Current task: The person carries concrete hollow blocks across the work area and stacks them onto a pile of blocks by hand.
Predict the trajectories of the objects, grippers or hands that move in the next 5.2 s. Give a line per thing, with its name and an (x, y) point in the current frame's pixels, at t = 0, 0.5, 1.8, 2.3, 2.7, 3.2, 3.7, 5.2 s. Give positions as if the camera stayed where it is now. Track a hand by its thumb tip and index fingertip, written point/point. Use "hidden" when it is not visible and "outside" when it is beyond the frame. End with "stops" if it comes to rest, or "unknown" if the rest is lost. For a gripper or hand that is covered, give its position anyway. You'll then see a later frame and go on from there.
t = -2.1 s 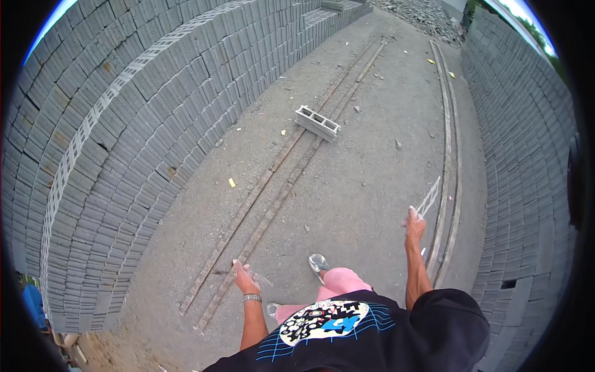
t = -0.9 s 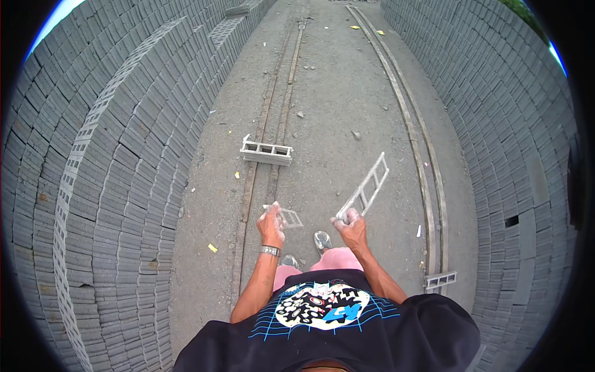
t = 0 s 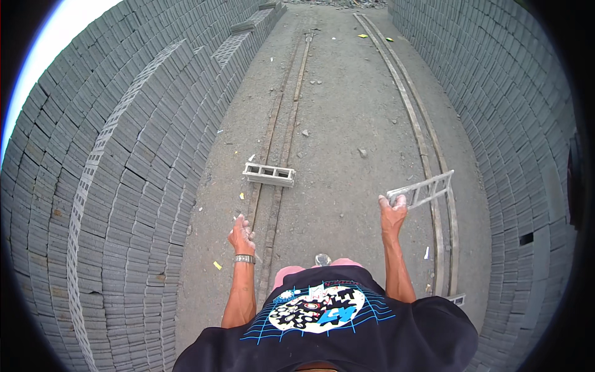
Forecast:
pair of thin grey ladder-shaped frames: (421, 191) (348, 226) (291, 194) (266, 172) (266, 161) (256, 156) (264, 172) hidden
thin grey ladder-shaped frame: (245, 228) (238, 237) (275, 215) (258, 173) (264, 163) (255, 156) (263, 173) hidden
left hand: (241, 216)/(242, 221) (223, 217)/(225, 221) (273, 204)/(281, 206) (264, 165)/(270, 169) (261, 137)/(265, 143) (242, 138)/(243, 142) (246, 167)/(244, 169) (240, 155)/(242, 162)
right hand: (383, 198)/(389, 201) (380, 225)/(381, 227) (283, 201)/(288, 204) (266, 177)/(270, 172) (270, 173)/(270, 179) (269, 168)/(274, 171) (271, 175)/(277, 177) (298, 174)/(292, 180)

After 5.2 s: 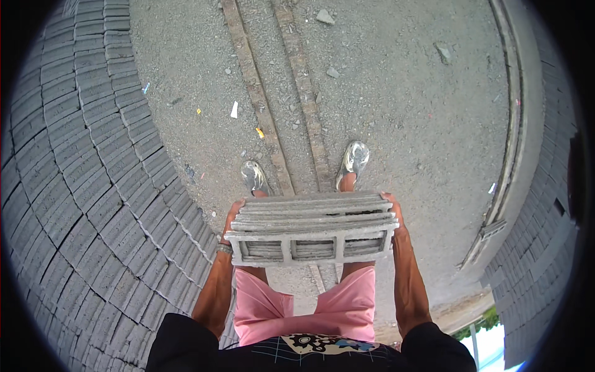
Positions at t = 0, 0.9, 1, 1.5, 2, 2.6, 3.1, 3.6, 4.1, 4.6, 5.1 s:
stack of grey three-hole block frames: (312, 231) (526, 105) hidden hidden hidden hidden hidden hidden hidden hidden hidden
left hand: (241, 199)/(252, 200) outside/(364, 2) outside unknown

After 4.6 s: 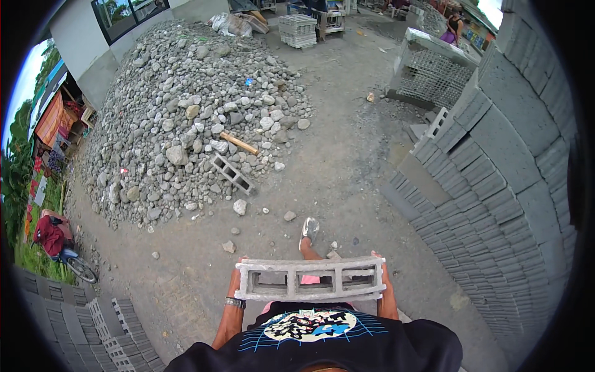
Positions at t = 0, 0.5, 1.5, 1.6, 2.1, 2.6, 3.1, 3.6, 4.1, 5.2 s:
stack of grey three-hole block frames: (311, 279) (329, 140) (362, 47) (364, 43) (379, 30) (392, 24) (384, 14) (367, 4) outside outside
left hand: (244, 255)/(252, 263) (278, 123)/(282, 129) (335, 39)/(338, 42) (338, 33)/(341, 36) (361, 21)/(362, 26) (375, 16)/(376, 21) (367, 11)/(367, 13) (354, 5)/(352, 6) outside outside
right hand: (374, 253)/(364, 259) (377, 131)/(370, 138) (389, 48)/(385, 51) (389, 47)/(385, 49) (402, 36)/(399, 38) (409, 28)/(406, 30) (401, 16)/(399, 18) (378, 1)/(376, 2) outside outside

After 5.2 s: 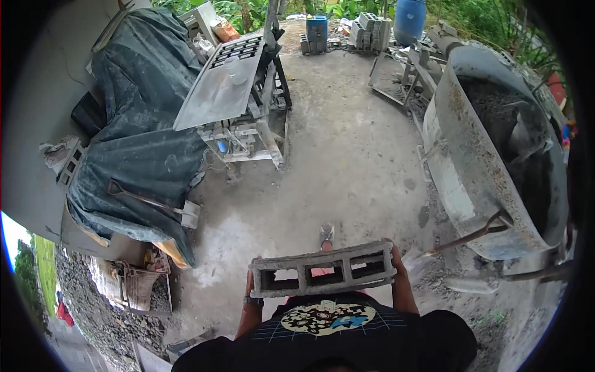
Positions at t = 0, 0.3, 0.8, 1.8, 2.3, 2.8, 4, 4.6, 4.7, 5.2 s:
stack of grey three-hole block frames: (323, 270) (341, 184) (349, 99) (339, 33) (334, 20) (339, 19) (354, 24) stops
left hand: (255, 263)/(269, 270) (282, 168)/(291, 176) (301, 94)/(308, 100) (314, 31)/(316, 33) (316, 17)/(317, 18) (328, 15)/(328, 17) (351, 15)/(352, 20) (353, 16)/(354, 20) stops
right hand: (385, 244)/(378, 243) (401, 165)/(394, 168) (390, 91)/(386, 94) (364, 32)/(361, 34) (357, 23)/(354, 23) (360, 23)/(357, 23) (365, 26)/(364, 32) (356, 18)/(363, 18) (354, 19)/(359, 18) (356, 23)/(359, 24)

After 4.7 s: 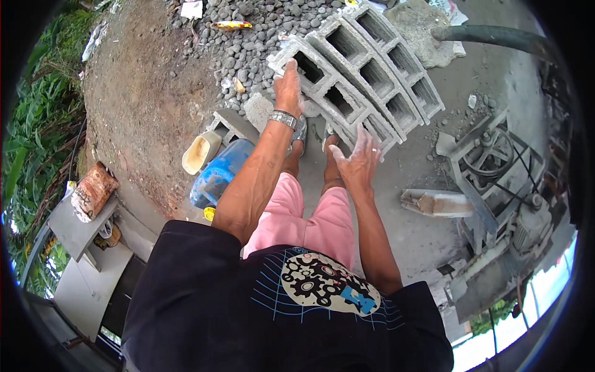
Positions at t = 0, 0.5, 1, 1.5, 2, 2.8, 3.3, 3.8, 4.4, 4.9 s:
stack of grey three-hole block frames: (335, 98) (341, 100) (345, 100) (356, 94) (356, 93) (346, 97) (345, 97) (343, 96) (347, 96) (348, 98)
left hand: (294, 61)/(300, 68) (307, 62)/(306, 71) (265, 102)/(282, 90) (312, 113)/(315, 112) (337, 127)/(334, 127) (307, 70)/(302, 71) (313, 72)/(285, 74) (295, 49)/(291, 45) (304, 53)/(301, 46) (303, 49)/(300, 45)
right hand: (343, 147)/(368, 127) (355, 143)/(367, 138) (356, 140)/(366, 132) (364, 139)/(374, 132) (365, 141)/(370, 130) (364, 139)/(371, 132) (365, 143)/(368, 126) (360, 140)/(366, 124) (368, 144)/(370, 133) (367, 145)/(370, 136)

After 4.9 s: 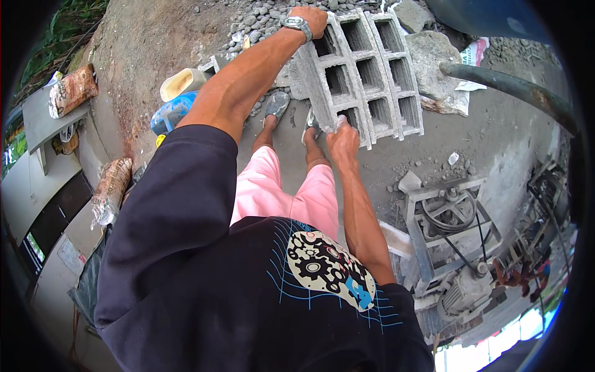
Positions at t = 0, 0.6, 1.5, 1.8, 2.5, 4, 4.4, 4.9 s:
thin grey ladder-shaped frame: (370, 74) (370, 74) (370, 74) (370, 74) (377, 67) (350, 65) (401, 67) (404, 60)
left hand: (317, 24)/(316, 20) (323, 23)/(320, 21) (254, 170)/(251, 175) (239, 215)/(242, 213) (277, 246)/(280, 242) (292, 253)/(296, 251) (280, 245)/(282, 241) (288, 248)/(289, 244)
right hand: (334, 132)/(340, 125) (334, 134)/(345, 119) (336, 133)/(348, 126) (346, 126)/(354, 125) (379, 113)/(387, 114) (364, 116)/(369, 113) (404, 110)/(410, 109) (402, 101)/(408, 102)

